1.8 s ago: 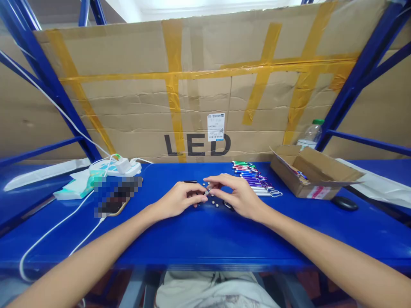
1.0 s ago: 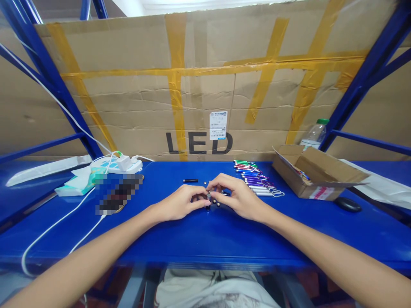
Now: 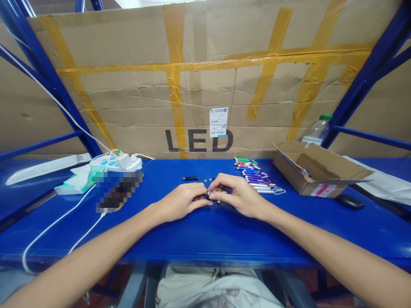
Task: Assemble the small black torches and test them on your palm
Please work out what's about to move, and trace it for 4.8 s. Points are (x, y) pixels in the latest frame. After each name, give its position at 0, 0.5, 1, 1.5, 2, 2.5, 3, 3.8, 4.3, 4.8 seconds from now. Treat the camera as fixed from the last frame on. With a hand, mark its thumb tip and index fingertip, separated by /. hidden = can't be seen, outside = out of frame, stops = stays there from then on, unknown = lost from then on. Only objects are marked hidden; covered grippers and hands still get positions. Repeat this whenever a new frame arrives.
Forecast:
small black torch body: (202, 197) (200, 189) (200, 188) (205, 193) (205, 198) (204, 198) (204, 198) (206, 193) stops
silver button battery: (218, 202) (218, 202) (218, 202) (218, 202) (218, 202) (218, 202) (218, 202) (215, 199) (215, 192) (214, 184)
left hand: (212, 203)/(208, 202) (205, 190)/(206, 187) (207, 191)/(206, 190) (209, 199)/(205, 201) (212, 205)/(208, 205) (212, 204)/(208, 205) (212, 205)/(208, 205) (210, 198)/(208, 198) (208, 196)/(211, 183) (208, 198)/(209, 191)
right hand: (209, 196)/(210, 195) (214, 205)/(218, 201) (214, 204)/(216, 207) (215, 184)/(217, 185) (212, 188)/(212, 192) (212, 190)/(209, 193) (213, 192)/(209, 195) (217, 200)/(214, 200) (217, 192)/(219, 198) (218, 183)/(220, 186)

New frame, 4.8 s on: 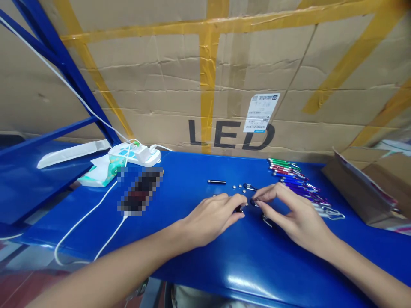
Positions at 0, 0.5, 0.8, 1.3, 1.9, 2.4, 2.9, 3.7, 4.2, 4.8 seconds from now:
small black torch body: (240, 208) (243, 213) (239, 213) (240, 217) (241, 214) (246, 211) (245, 209) (242, 224) (240, 213) (248, 224)
torch end cap with key ring: hidden hidden hidden hidden (259, 207) (263, 209) (256, 207) (252, 219) (254, 214) (257, 226)
silver button battery: (252, 202) (252, 203) (253, 206) (252, 221) hidden hidden hidden hidden hidden hidden
left hand: (242, 217)/(244, 207) (250, 224)/(250, 216) (249, 224)/(246, 219) (251, 228)/(246, 224) (250, 222)/(250, 218) (250, 217)/(252, 214) (250, 211)/(246, 218) (259, 222)/(246, 235) (247, 219)/(247, 215) (251, 230)/(240, 224)
right hand: (259, 202)/(262, 206) (258, 204)/(253, 201) (256, 207)/(255, 203) (250, 224)/(250, 217) (264, 219)/(268, 218) (268, 206)/(269, 210) (261, 206)/(259, 209) (265, 222)/(257, 226) (254, 216)/(258, 217) (253, 229)/(263, 233)

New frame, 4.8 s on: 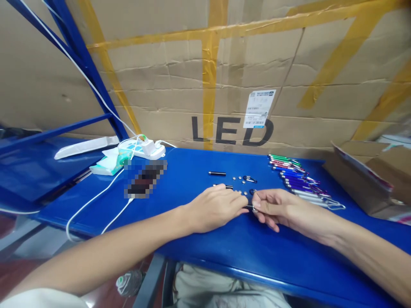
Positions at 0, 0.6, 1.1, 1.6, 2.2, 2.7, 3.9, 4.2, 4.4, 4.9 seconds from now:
small black torch body: (246, 207) (240, 196) (235, 195) (240, 196) (238, 194) (234, 202) (228, 199) (232, 197) (238, 200) (237, 192)
torch end cap with key ring: (254, 208) (251, 194) (249, 195) (251, 197) (251, 192) (245, 202) (240, 196) (241, 192) (249, 195) (244, 187)
left hand: (248, 210)/(239, 208) (247, 200)/(244, 198) (248, 197)/(243, 201) (247, 203)/(245, 201) (247, 192)/(245, 203) (241, 199)/(241, 212) (238, 196)/(238, 207) (240, 195)/(240, 201) (247, 198)/(244, 200) (245, 190)/(243, 194)
right hand: (249, 204)/(260, 214) (250, 190)/(256, 197) (250, 195)/(253, 201) (247, 195)/(258, 204) (252, 192)/(253, 194) (250, 203)/(247, 204) (250, 180)/(250, 185) (256, 193)/(262, 197) (258, 208)/(267, 206) (257, 209)/(265, 211)

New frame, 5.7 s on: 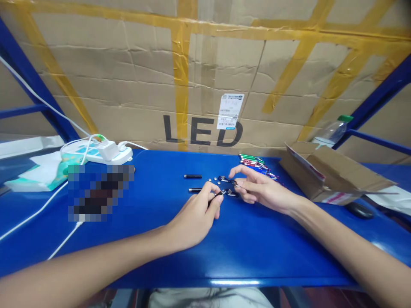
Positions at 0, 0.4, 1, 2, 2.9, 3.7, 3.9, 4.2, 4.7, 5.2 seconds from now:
small black torch body: (215, 197) (215, 190) (211, 190) (210, 186) (215, 188) (217, 204) (221, 212) (225, 232) stops
small black torch body: (195, 190) (195, 190) (195, 190) (195, 190) (195, 190) (195, 190) (195, 190) (195, 190) (204, 191) (205, 186)
black carabiner clip: (236, 183) (228, 193) (225, 194) (238, 188) (240, 191) (232, 207) (232, 214) (233, 224) stops
torch end cap with key ring: (223, 192) (220, 184) (221, 182) (222, 182) (229, 187) (231, 201) (234, 213) (238, 233) stops
left hand: (223, 195)/(221, 200) (223, 186)/(221, 189) (224, 188)/(218, 187) (226, 185)/(223, 186) (229, 194)/(229, 189) (231, 207)/(230, 204) (235, 218)/(232, 214) (239, 239)/(234, 228) (208, 191)/(206, 191) (214, 193)/(213, 188)
right hand: (237, 182)/(231, 177) (232, 187)/(226, 190) (225, 199)/(226, 199) (231, 193)/(239, 203) (237, 194)/(231, 198) (235, 191)/(242, 201) (235, 190)/(231, 193) (231, 196)/(221, 191) (225, 203)/(218, 202) (225, 204)/(223, 206)

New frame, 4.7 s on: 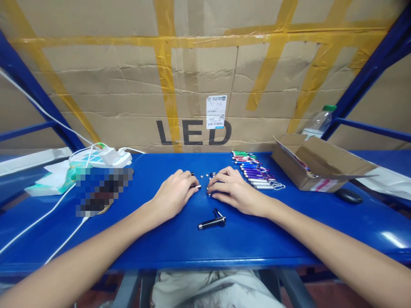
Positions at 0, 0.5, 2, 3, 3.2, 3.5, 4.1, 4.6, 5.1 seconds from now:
small black torch body: (194, 187) (194, 182) (201, 191) (194, 179) (195, 179) (199, 185) (199, 190) (196, 184) (201, 188)
left hand: (198, 187)/(197, 187) (204, 188)/(203, 183) (212, 197)/(213, 194) (204, 181)/(204, 177) (205, 182)/(206, 179) (209, 190)/(211, 185) (210, 193)/(213, 190) (207, 188)/(209, 184) (210, 193)/(213, 189)
right hand: (213, 196)/(206, 196) (212, 197)/(211, 199) (211, 190)/(211, 186) (212, 192)/(205, 191) (212, 196)/(212, 196) (217, 179)/(216, 180) (214, 190)/(210, 192) (214, 193)/(213, 193) (215, 184)/(213, 186)

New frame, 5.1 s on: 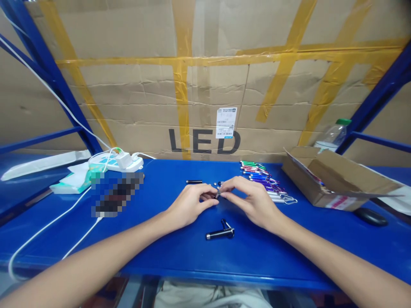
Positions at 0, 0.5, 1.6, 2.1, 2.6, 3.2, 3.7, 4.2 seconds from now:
small black torch body: (209, 196) (210, 195) (214, 190) (211, 193) (211, 195) (208, 194) (210, 195) (203, 188)
torch end cap with key ring: hidden (221, 184) (224, 185) (220, 192) (221, 196) (220, 194) (221, 197) (213, 182)
left hand: (218, 202)/(221, 198) (218, 201)/(220, 197) (217, 192)/(223, 191) (218, 189)/(218, 203) (219, 198)/(221, 200) (219, 193)/(218, 197) (221, 197)/(220, 200) (214, 182)/(213, 187)
right hand: (224, 193)/(222, 195) (227, 189)/(223, 190) (228, 185)/(228, 188) (229, 195)/(224, 199) (220, 196)/(226, 201) (225, 195)/(223, 203) (221, 194)/(227, 204) (228, 198)/(230, 201)

